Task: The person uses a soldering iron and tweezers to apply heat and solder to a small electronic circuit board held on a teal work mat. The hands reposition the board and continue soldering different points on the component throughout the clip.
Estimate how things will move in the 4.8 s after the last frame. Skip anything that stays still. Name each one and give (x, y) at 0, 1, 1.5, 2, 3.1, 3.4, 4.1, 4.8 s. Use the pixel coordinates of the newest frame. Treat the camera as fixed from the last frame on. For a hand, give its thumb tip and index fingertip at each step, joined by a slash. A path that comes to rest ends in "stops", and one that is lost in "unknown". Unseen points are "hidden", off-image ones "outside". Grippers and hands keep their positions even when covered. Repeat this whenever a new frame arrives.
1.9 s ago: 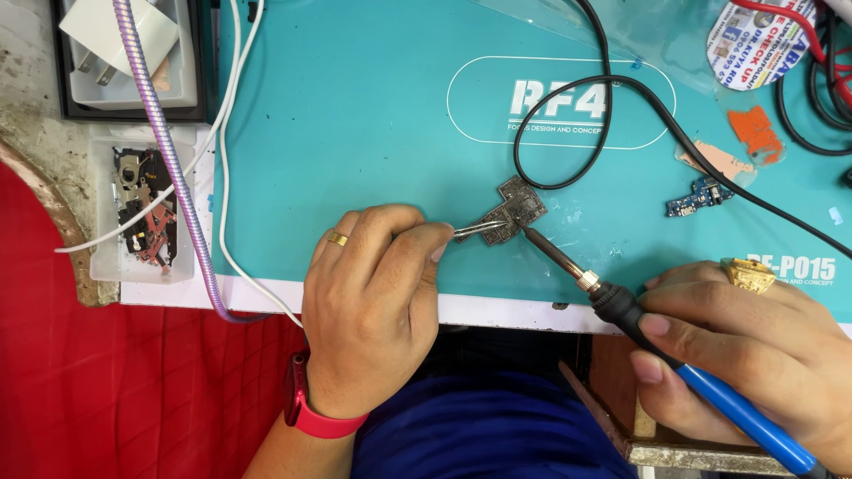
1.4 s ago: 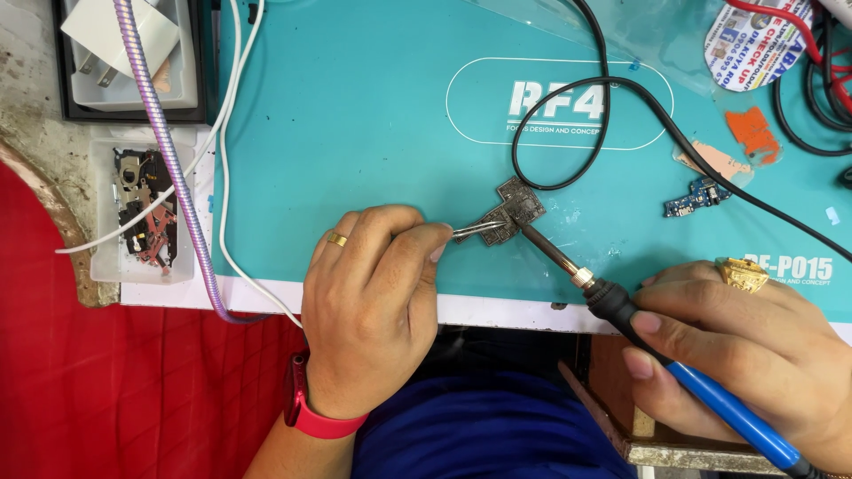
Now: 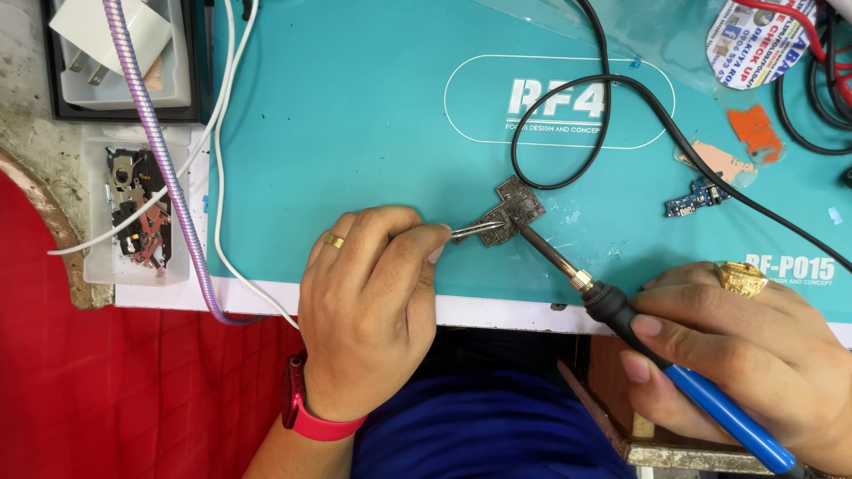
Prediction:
soldering iron with blue and black handle: (648, 341) (649, 340) (670, 340) (653, 336) (651, 339) (649, 337) (647, 338) (651, 343)
right hand: (630, 362)/(654, 331) (632, 358)/(650, 328) (658, 364)/(673, 317) (636, 356)/(656, 322) (635, 359)/(656, 329) (631, 357)/(650, 327) (628, 357)/(648, 328) (637, 366)/(655, 337)

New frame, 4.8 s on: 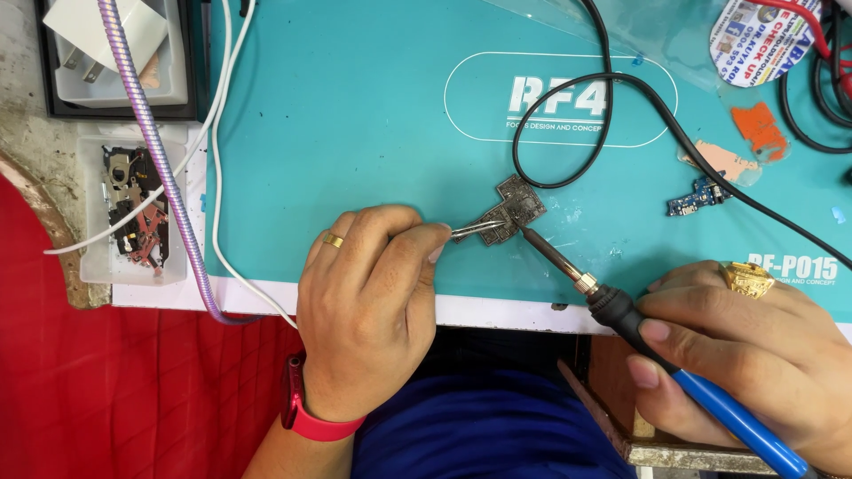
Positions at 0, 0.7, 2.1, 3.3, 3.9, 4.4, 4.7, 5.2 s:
soldering iron with blue and black handle: (654, 343) (667, 342) (666, 344) (673, 347) (659, 348) (655, 343) (659, 345) (669, 342)
curved metal tweezers: (455, 233) (461, 223) (325, 265) (203, 346) (456, 241) stops
left hand: (417, 235)/(439, 232) (406, 230)/(445, 223) (288, 282)/(300, 272) (178, 368)/(170, 339) (417, 243)/(439, 240) (415, 242)/(439, 237) (412, 244)/(439, 238) (421, 239)/(437, 229)
right hand: (639, 366)/(657, 337) (652, 365)/(671, 332) (651, 366)/(671, 331) (662, 364)/(679, 319) (641, 369)/(652, 333) (640, 365)/(653, 331) (644, 365)/(656, 335) (651, 364)/(664, 326)

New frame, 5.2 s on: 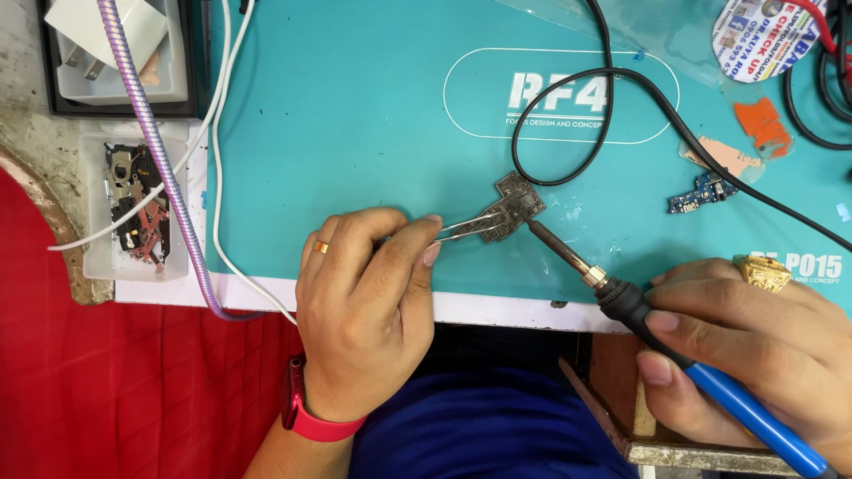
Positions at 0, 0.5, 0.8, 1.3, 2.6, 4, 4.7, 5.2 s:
right hand: (648, 360)/(661, 322) (648, 366)/(656, 328) (639, 363)/(654, 330) (643, 365)/(654, 329) (644, 365)/(657, 334) stops

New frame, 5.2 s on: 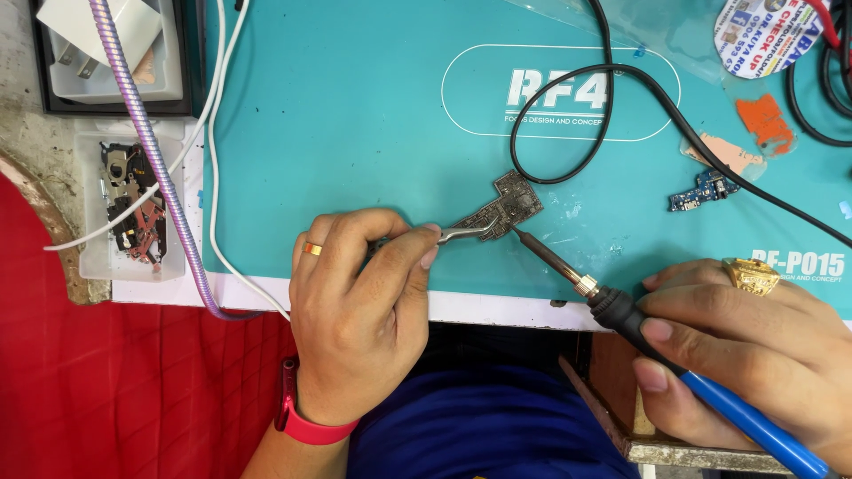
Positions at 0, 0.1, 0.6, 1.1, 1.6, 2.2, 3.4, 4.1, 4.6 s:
soldering iron with blue and black handle: (655, 345) (658, 345) (656, 343) (657, 341) (662, 344) (653, 341) (641, 330) (644, 334) (651, 342)
right hand: (643, 367)/(658, 338) (642, 369)/(661, 336) (644, 366)/(659, 337) (646, 366)/(659, 335) (645, 369)/(664, 336) (636, 365)/(655, 335) (626, 353)/(642, 319) (631, 360)/(649, 324) (635, 364)/(654, 331)

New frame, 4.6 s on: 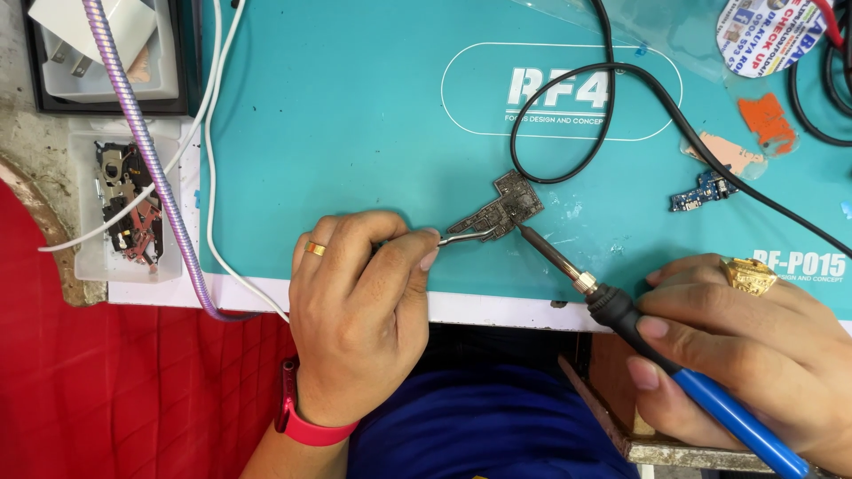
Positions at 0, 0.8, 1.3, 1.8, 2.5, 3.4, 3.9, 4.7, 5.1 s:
soldering iron with blue and black handle: (652, 343) (653, 339) (651, 340) (648, 335) (662, 321) (658, 327) (655, 330) (659, 336) (659, 337)
curved metal tweezers: (446, 238) (454, 218) (454, 221) (450, 221) (421, 222) (408, 256) (193, 291) (451, 232) (449, 233)
left hand: (413, 237)/(429, 241) (418, 228)/(437, 224) (410, 230)/(435, 228) (414, 226)/(430, 223) (395, 237)/(400, 222) (383, 270)/(389, 265) (173, 315)/(152, 297) (409, 238)/(434, 239) (411, 237)/(432, 241)
right hand: (637, 366)/(655, 333) (640, 365)/(657, 330) (640, 365)/(655, 331) (638, 361)/(651, 327) (650, 351)/(668, 305) (641, 349)/(660, 313) (637, 352)/(656, 316) (647, 363)/(665, 325) (645, 363)/(663, 325)

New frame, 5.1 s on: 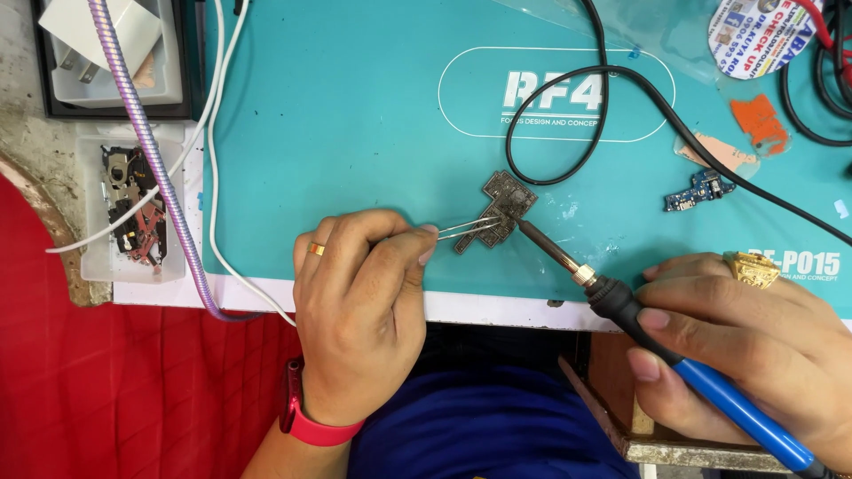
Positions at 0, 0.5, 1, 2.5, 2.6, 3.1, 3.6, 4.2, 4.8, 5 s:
curved metal tweezers: (446, 233) (425, 262) (422, 270) (359, 296) (394, 300) (444, 233) stops
left hand: (409, 237)/(430, 240) (382, 269)/(417, 264) (386, 272)/(417, 271) (337, 315)/(336, 296) (372, 315)/(371, 293) (418, 234)/(427, 235) stops

